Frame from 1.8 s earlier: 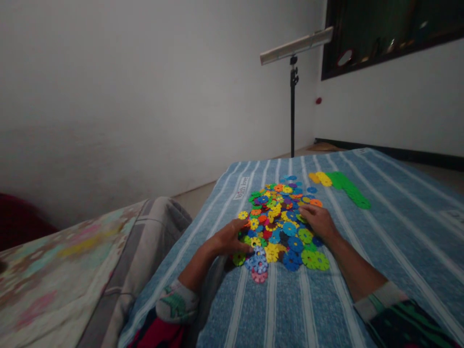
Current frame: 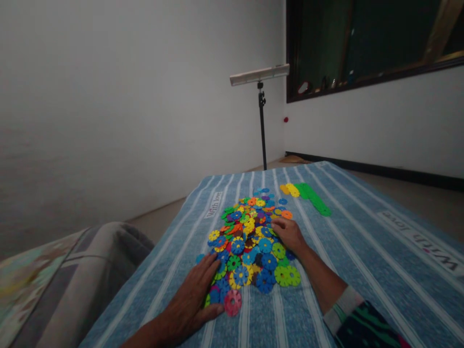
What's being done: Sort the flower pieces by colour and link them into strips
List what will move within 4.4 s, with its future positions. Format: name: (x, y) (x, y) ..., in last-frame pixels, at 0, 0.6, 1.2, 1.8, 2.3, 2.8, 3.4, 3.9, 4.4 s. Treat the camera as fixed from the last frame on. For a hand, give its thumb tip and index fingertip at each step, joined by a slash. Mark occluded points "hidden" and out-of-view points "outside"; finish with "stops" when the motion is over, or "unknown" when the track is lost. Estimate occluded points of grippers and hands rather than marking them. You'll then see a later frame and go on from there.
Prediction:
small green flower piece: hidden hidden hidden hidden hidden hidden hidden (262, 223) (297, 200)
left hand: (215, 312)/(219, 264) (241, 243)/(240, 226) (216, 222)/(214, 221) (219, 225)/(222, 222) (220, 226)/(222, 218) (221, 219)/(226, 218) unknown
right hand: (273, 225)/(269, 226) (271, 224)/(268, 225) (272, 224)/(268, 226) (272, 227)/(270, 228) (272, 228)/(270, 229) (272, 228)/(270, 230) (268, 226)/(266, 228) (266, 223)/(261, 225) (300, 197)/(297, 202)

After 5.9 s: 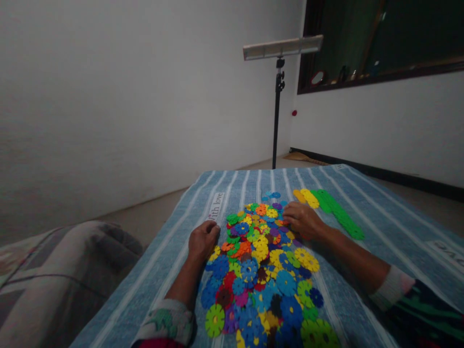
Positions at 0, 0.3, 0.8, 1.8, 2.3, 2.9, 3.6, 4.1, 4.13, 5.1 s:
small green flower piece: hidden hidden hidden (246, 222) (260, 223) (273, 228) (325, 198) (326, 203) (326, 203) hidden
left hand: (218, 227)/(219, 228) (227, 229)/(227, 226) (230, 233)/(232, 228) (231, 233)/(233, 232) (231, 232)/(232, 232) (232, 230)/(232, 230) stops
right hand: (284, 218)/(284, 223) (261, 224)/(261, 229) (251, 228)/(254, 229) (246, 223)/(249, 229) (264, 220)/(268, 224) (276, 227)/(280, 232) (328, 197)/(329, 203) (329, 202)/(331, 208) (329, 202)/(331, 209) (281, 222)/(285, 227)

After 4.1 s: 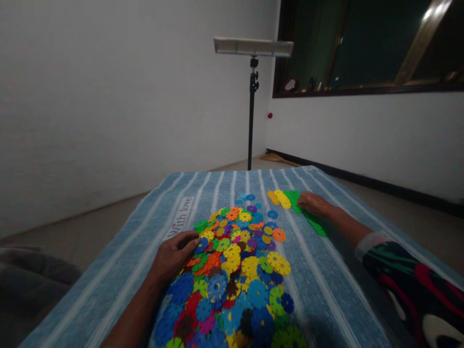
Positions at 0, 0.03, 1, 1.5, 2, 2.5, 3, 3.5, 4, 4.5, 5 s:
small yellow flower piece: hidden hidden hidden (242, 228) (275, 197) (274, 199) hidden hidden hidden hidden hidden
small yellow flower piece: hidden hidden hidden hidden hidden hidden hidden (268, 231) (268, 231) (267, 232) (271, 218)
right hand: (301, 205)/(303, 211) (301, 205)/(303, 211) (255, 230)/(259, 235) (246, 239)/(249, 243) (276, 197)/(275, 199) (276, 201)/(275, 203) (268, 216)/(268, 219) (269, 235)/(272, 234) (270, 233)/(270, 230) (267, 236)/(270, 234) (274, 217)/(274, 218)

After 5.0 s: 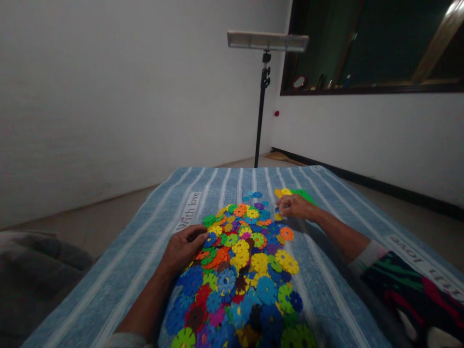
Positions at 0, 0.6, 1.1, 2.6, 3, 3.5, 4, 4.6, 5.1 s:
small yellow flower piece: (278, 216) (283, 200) (279, 198) hidden hidden hidden hidden hidden hidden
yellow flower piece: hidden hidden hidden (256, 264) (261, 266) (295, 204) stops
right hand: (281, 214)/(281, 215) (284, 199)/(283, 200) (281, 204)/(279, 203) (261, 269)/(266, 265) (264, 261)/(269, 260) (297, 200)/(295, 202) (296, 200)/(293, 201) (296, 198)/(292, 199) (261, 260)/(255, 249)

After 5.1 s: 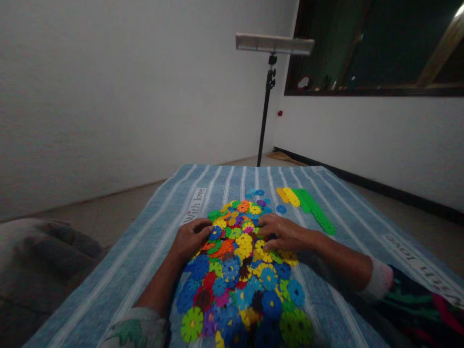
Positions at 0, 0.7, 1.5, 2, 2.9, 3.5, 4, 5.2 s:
yellow flower piece: (261, 246) (263, 243) (294, 199) (291, 199) (296, 203) hidden hidden hidden
yellow flower piece: hidden hidden hidden hidden (282, 248) (297, 199) (296, 201) (297, 205)
right hand: (262, 251)/(257, 242) (263, 247)/(265, 248) (297, 198)/(294, 200) (292, 204)/(288, 204) (282, 252)/(289, 255) (299, 197)/(300, 202) (297, 199)/(299, 204) (248, 245)/(252, 247)

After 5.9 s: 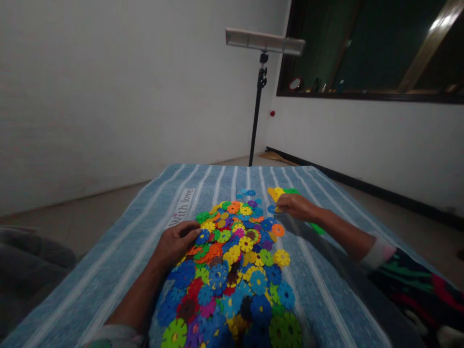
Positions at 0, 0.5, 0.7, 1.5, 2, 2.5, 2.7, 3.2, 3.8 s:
yellow flower piece: (278, 209) (286, 205) (287, 205) (286, 204) (290, 209) stops
left hand: (202, 232)/(201, 229) (202, 231)/(201, 229) (201, 231)/(201, 229) (201, 231)/(201, 229) (202, 233)/(202, 231) (204, 235)/(203, 232) (204, 236)/(204, 235) (201, 239)/(201, 240) (206, 243)/(206, 241)
right hand: (280, 210)/(280, 216) (289, 204)/(290, 209) (291, 203)/(285, 204) (291, 210)/(285, 208) (272, 238)/(271, 239) (267, 272)/(258, 271) (281, 268)/(274, 262) (282, 268)/(278, 265) (283, 268)/(280, 266)

